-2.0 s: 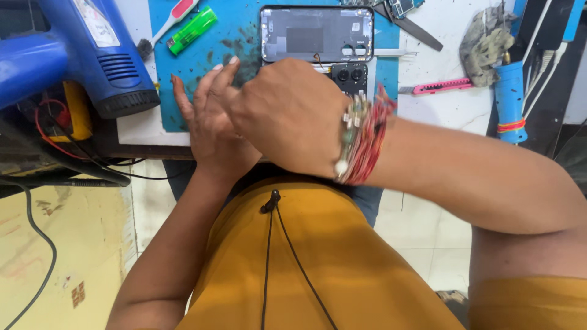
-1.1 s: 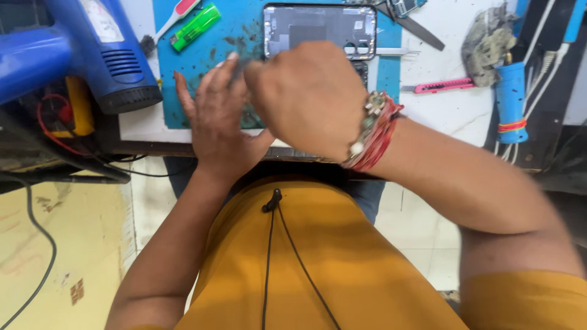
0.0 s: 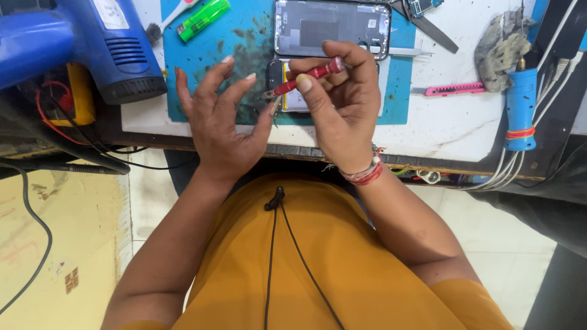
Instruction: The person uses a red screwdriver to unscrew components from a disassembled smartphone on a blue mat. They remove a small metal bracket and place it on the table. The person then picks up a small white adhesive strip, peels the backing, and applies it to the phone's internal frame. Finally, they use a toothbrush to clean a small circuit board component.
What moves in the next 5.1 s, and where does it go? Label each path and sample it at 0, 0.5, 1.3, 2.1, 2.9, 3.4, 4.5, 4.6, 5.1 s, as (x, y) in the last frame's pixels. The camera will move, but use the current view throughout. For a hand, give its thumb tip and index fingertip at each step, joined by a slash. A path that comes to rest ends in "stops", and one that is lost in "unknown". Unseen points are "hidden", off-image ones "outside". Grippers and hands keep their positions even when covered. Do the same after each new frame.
red screwdriver: (307, 77) (311, 88) (415, 100) (399, 112) hidden hidden (266, 85) (258, 78) (328, 81)
left hand: (272, 107)/(252, 80) (270, 107)/(264, 105) (321, 125)/(313, 102) (321, 122)/(314, 102) (316, 120)/(311, 103) (317, 119)/(312, 102) (240, 137)/(218, 125) (238, 132)/(213, 119) (275, 110)/(272, 99)
right hand: (304, 83)/(325, 56) (307, 93)/(329, 66) (417, 105)/(446, 84) (373, 107)/(393, 96) (377, 117)/(398, 112) (376, 112)/(405, 119) (265, 91)/(270, 62) (259, 86)/(265, 57) (338, 82)/(359, 53)

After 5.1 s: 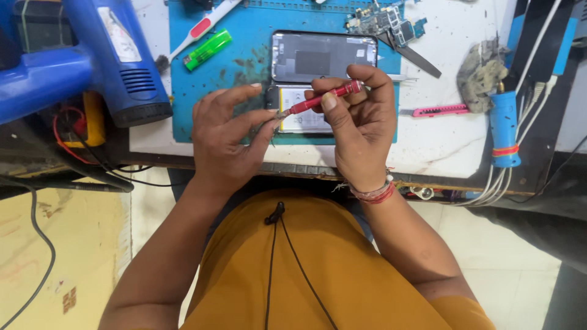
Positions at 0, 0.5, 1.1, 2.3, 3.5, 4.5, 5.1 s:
red screwdriver: (321, 99) (309, 115) (291, 71) hidden (318, 62) (492, 118) (492, 118)
dark phone back cover: (324, 57) (324, 57) (324, 57) (324, 57) (324, 57) (354, 95) (330, 102)
left hand: (274, 125)/(271, 116) (273, 125)/(268, 118) (295, 133)/(275, 103) (294, 134)/(276, 107) (289, 130)/(274, 101) (293, 109)/(298, 98) (292, 138)/(300, 100)
right hand: (330, 100)/(349, 74) (309, 120)/(327, 99) (303, 74)/(299, 49) (286, 57)/(287, 49) (324, 66)/(335, 62) (413, 128)/(434, 121) (341, 140)/(358, 110)

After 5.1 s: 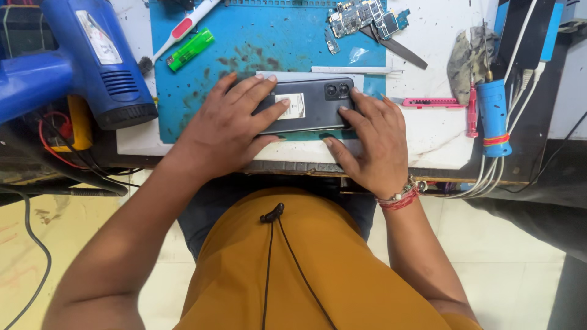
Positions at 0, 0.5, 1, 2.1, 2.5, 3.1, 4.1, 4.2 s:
dark phone back cover: (305, 105) (310, 110) (319, 110) hidden hidden hidden hidden hidden
disassembled smartphone body: (305, 112) (309, 114) (314, 112) (308, 96) (303, 67) (416, 66) (397, 123) (400, 122)
white FITCOM packet: (310, 79) (310, 79) (310, 79) (310, 79) (310, 79) (310, 79) (296, 106) (294, 111)
left hand: (279, 141)/(284, 102) (283, 133)/(293, 100) (305, 124)/(315, 83) (289, 83)/(291, 64) (302, 104)/(312, 98) (335, 152)/(335, 81) (319, 148)/(309, 59) (317, 144)/(313, 69)
right hand: (328, 141)/(344, 111) (345, 124)/(345, 110) (365, 112)/(371, 94) (332, 111)/(334, 96) (337, 114)/(341, 103) (399, 118)/(416, 94) (430, 150)/(427, 130) (435, 150)/(431, 131)

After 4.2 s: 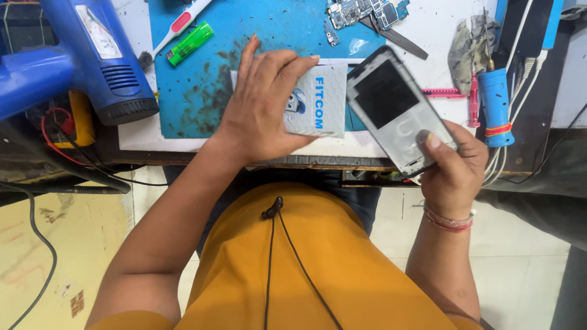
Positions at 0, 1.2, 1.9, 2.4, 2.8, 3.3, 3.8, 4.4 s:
dark phone back cover: hidden (381, 119) (404, 103) hidden hidden hidden hidden hidden
disassembled smartphone body: (401, 113) (385, 115) (404, 104) (367, 131) (331, 126) (275, 111) (273, 115) (263, 111)
white FITCOM packet: (290, 99) (266, 100) (269, 100) (253, 90) stops
white and red toothbrush: (182, 20) (182, 20) (182, 20) (182, 20) (182, 20) (182, 20) (203, 27) (183, 53)
green lighter: (190, 44) (190, 44) (190, 44) (190, 44) (190, 44) (190, 44) (201, 48) (169, 74)
left hand: (316, 135)/(310, 58) (303, 134)/(290, 65) (307, 136)/(294, 64) (351, 191)/(342, 100) (304, 142)/(316, 114) (255, 93)/(261, 84) (220, 62)/(194, 23) (201, 26)/(181, 28)
right hand: (436, 140)/(432, 120) (402, 136)/(413, 126) (424, 128)/(397, 113) (395, 150)/(378, 131) (340, 154)/(333, 139) (324, 65)/(325, 51) (267, 91)/(271, 69) (293, 113)/(297, 101)

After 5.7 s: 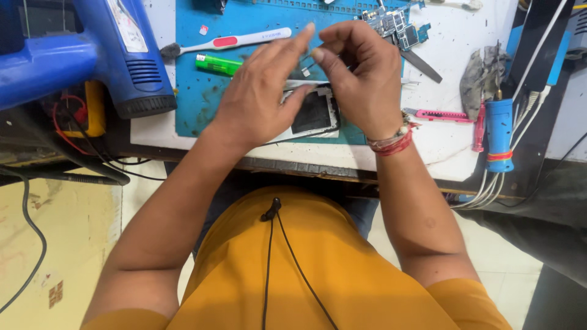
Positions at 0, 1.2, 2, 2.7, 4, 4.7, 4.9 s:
small metal SIM tray: (308, 66) hidden (304, 73) hidden (235, 85) (263, 97) (263, 97)
left hand: (304, 86)/(305, 30) (266, 78)/(246, 43) (227, 30)/(218, 9) (225, 23)/(233, 15) (204, 74)/(232, 60) (249, 84)/(281, 78) (249, 87)/(280, 76)
right hand: (319, 50)/(327, 39) (291, 44)/(296, 38) outside (304, 66)/(316, 42) unknown

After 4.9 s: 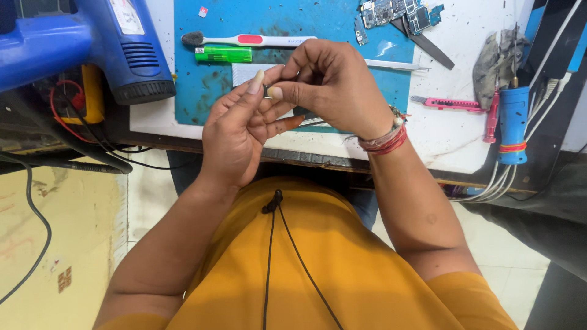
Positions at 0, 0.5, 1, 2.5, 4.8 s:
small red and white SIM card: (203, 12) (203, 12) hidden (314, 136) (287, 123)
left hand: (253, 81)/(286, 69) (243, 82)/(262, 67) (189, 87)/(198, 62) (309, 127)/(322, 103) (275, 110)/(281, 107)
right hand: (276, 89)/(288, 80) (261, 79)/(263, 70) (207, 16)/(214, 10) (323, 138)/(340, 119) unknown

